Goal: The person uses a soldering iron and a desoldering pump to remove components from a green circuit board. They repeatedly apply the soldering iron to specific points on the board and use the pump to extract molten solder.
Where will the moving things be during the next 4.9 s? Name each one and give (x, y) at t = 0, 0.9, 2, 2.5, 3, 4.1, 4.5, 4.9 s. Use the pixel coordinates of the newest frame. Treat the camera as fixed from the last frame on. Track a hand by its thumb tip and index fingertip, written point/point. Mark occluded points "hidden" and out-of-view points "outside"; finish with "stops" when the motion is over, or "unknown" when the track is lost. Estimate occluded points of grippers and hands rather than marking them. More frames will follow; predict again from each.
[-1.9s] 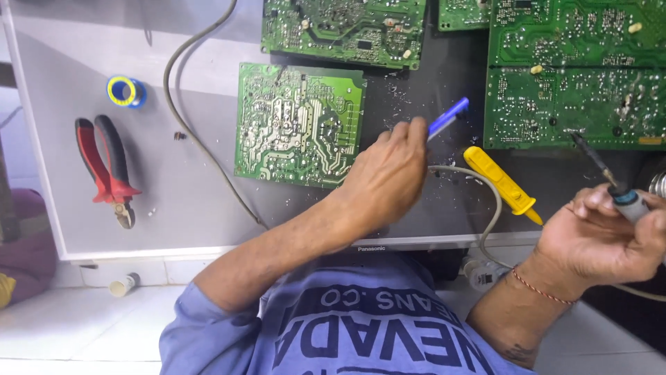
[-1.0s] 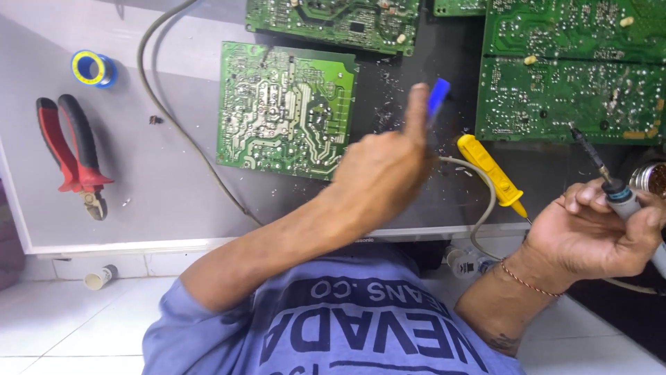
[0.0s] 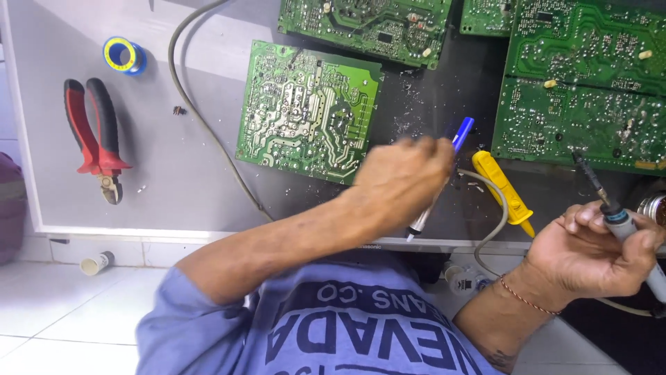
grey soldering iron: (621, 225) (615, 228) (627, 242) (620, 238) (612, 203) (446, 159) (434, 153) (422, 143)
blue and silver desoldering pump: (441, 177) (442, 178) (446, 172) (450, 167) (428, 171) (241, 129) stops
left hand: (428, 163)/(436, 150) (419, 123)/(405, 85) (453, 200)/(451, 206) (460, 194)/(468, 204) (461, 211)/(456, 202) (261, 102)/(261, 104) (254, 97)/(258, 97) (252, 87)/(248, 91)
right hand: (646, 233)/(624, 224) (634, 237)/(621, 224) (647, 250)/(633, 240) (640, 249)/(626, 236) (627, 224)/(596, 217) (452, 158)/(455, 149) (427, 150)/(437, 144) (415, 140)/(424, 132)

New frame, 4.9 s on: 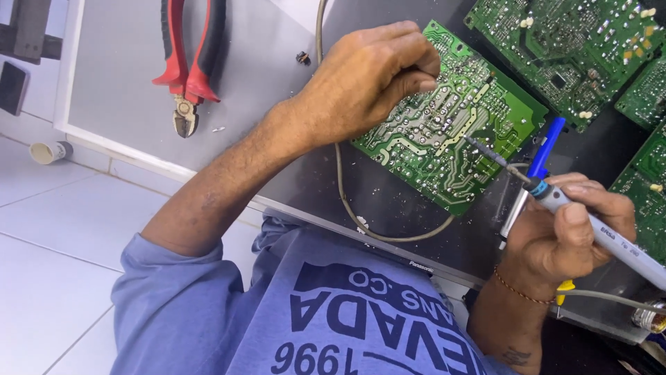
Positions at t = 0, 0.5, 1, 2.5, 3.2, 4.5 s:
grey soldering iron: (570, 213) (562, 198) (563, 177) (551, 190) stops
left hand: (434, 79)/(425, 81) (443, 90)/(430, 89) (437, 81)/(427, 80) (442, 108)/(428, 108) stops
right hand: (570, 209)/(573, 201) (556, 190)/(558, 183) (564, 166)/(563, 162) (529, 173)/(536, 165) (524, 170)/(532, 164) (523, 172)/(530, 166)

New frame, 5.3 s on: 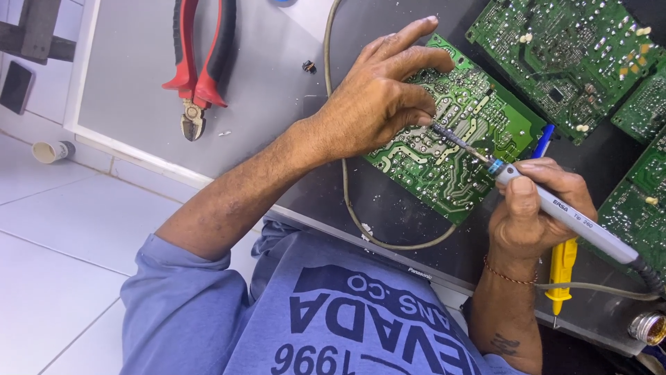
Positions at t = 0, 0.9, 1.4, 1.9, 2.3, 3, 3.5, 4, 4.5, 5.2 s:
grey soldering iron: (543, 199) (544, 200) (546, 201) (545, 200) (546, 201) (544, 199) (543, 199) (544, 200) (557, 203) (551, 215)
left hand: (440, 124)/(431, 119) (441, 112)/(427, 111) (442, 116)/(429, 111) (441, 114)/(433, 107) (440, 114)/(432, 105) (441, 112)/(429, 105) (440, 113)/(427, 106) (440, 114)/(428, 105) (437, 104)/(430, 99) (428, 134)/(417, 127)
right hand: (522, 181)/(529, 177) (522, 181)/(530, 175) (525, 182)/(531, 175) (525, 180)/(530, 175) (526, 179)/(532, 174) (525, 180)/(531, 175) (525, 179)/(531, 175) (526, 180)/(531, 177) (546, 189)/(549, 185) (532, 198)/(538, 191)

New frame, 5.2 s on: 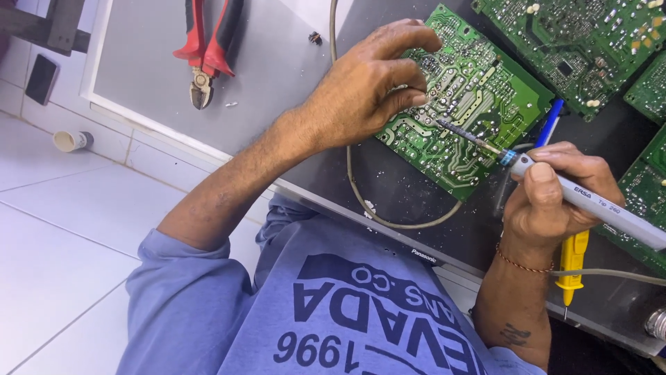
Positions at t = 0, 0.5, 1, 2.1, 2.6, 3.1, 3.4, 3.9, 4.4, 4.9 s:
grey soldering iron: (557, 184) (568, 186) (570, 179) (566, 176) (558, 179) (550, 180) (563, 179) (558, 177) (584, 182) (583, 181)
left hand: (430, 100)/(419, 96) (429, 98)/(421, 93) (447, 89)/(435, 86) (446, 84)/(437, 79) (441, 86)/(436, 78) (441, 88)/(438, 81) (445, 87)/(438, 82) (445, 88)/(439, 82) (451, 103)/(443, 96) (455, 104)/(445, 100)
right hand: (537, 167)/(543, 162) (558, 169)/(563, 167) (560, 162)/(567, 161) (559, 162)/(565, 160) (548, 166)/(557, 163) (532, 165)/(539, 162) (548, 162)/(556, 158) (536, 153)/(539, 150) (571, 163)/(577, 161) (568, 161)/(573, 157)

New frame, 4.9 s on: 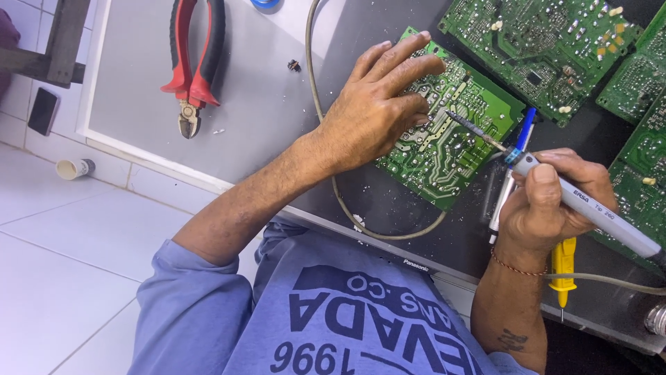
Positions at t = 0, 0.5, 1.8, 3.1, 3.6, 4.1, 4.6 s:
grey soldering iron: (557, 186) (553, 183) (530, 179) stops
left hand: (431, 119)/(421, 116) (429, 117)/(424, 113) (411, 94)/(400, 89) stops
right hand: (541, 169)/(546, 164) (538, 167)/(545, 165) (511, 159)/(521, 157) (512, 167)/(522, 162) (511, 159)/(518, 157) (511, 165)/(519, 160) (511, 166)/(520, 161)

